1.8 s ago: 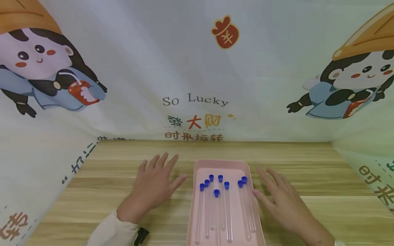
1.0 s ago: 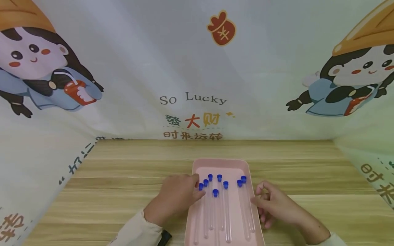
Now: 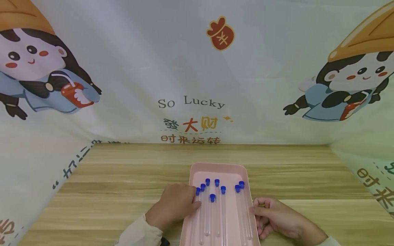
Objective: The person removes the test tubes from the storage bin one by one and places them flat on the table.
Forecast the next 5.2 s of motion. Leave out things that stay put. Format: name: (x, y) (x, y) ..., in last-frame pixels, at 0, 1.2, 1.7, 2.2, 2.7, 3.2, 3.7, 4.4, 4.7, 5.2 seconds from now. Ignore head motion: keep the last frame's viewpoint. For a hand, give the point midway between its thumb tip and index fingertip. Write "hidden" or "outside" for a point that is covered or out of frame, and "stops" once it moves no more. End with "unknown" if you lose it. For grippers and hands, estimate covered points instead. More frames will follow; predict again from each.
clear test tube with blue cap: (195, 220) (195, 220) (194, 220) (195, 217) (195, 211) (196, 208) (194, 200) (185, 194) (184, 196) (185, 199)
left hand: (192, 198) (191, 199) (191, 198) (192, 196) (192, 192) (193, 188) (189, 181) (181, 176) (180, 178) (178, 183)

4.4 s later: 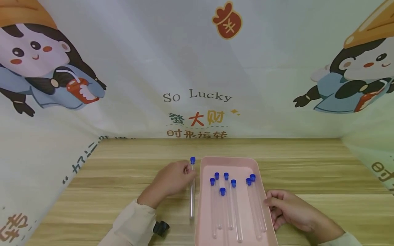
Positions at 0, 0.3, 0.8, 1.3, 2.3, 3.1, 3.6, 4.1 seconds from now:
clear test tube with blue cap: (192, 189) (191, 191) (192, 194) (189, 198) (192, 200) stops
left hand: (187, 172) (187, 174) (185, 178) (185, 180) (188, 176) (201, 182) (205, 189) (207, 196)

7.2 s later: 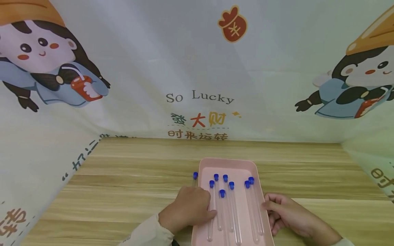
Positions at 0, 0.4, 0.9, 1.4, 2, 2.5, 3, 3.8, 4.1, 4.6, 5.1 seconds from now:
clear test tube with blue cap: (211, 212) (210, 211) (211, 207) (211, 200) (202, 189) (191, 184) (187, 187) (185, 194) stops
left hand: (205, 206) (204, 205) (204, 202) (203, 196) (194, 186) (185, 182) (180, 183) (179, 187) stops

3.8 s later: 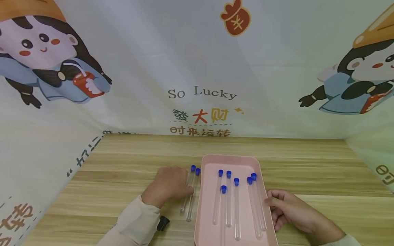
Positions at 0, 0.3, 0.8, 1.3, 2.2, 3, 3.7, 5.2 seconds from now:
left hand: (182, 183) (181, 184) (182, 185) (182, 183) (193, 175) (207, 186) (208, 196) (208, 204)

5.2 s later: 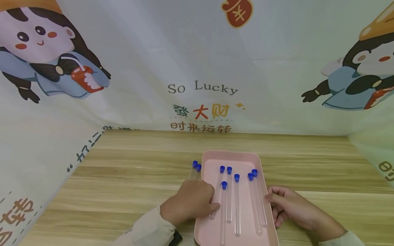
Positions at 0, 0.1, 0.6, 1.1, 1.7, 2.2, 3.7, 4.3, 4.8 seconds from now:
clear test tube with blue cap: (217, 193) (217, 193) (217, 193) (217, 192) (217, 187) (209, 182) (184, 181) (182, 184) (183, 185)
left hand: (208, 200) (208, 200) (207, 199) (207, 196) (206, 192) (196, 189) (175, 185) (174, 189) (175, 190)

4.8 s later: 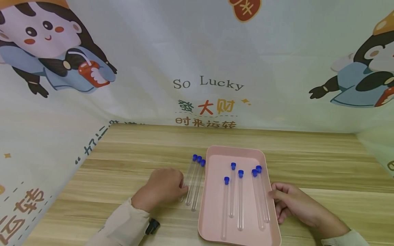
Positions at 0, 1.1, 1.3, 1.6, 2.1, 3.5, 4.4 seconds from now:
left hand: (179, 184) (182, 179) (185, 178) (188, 177) (201, 183) (217, 198) (216, 207)

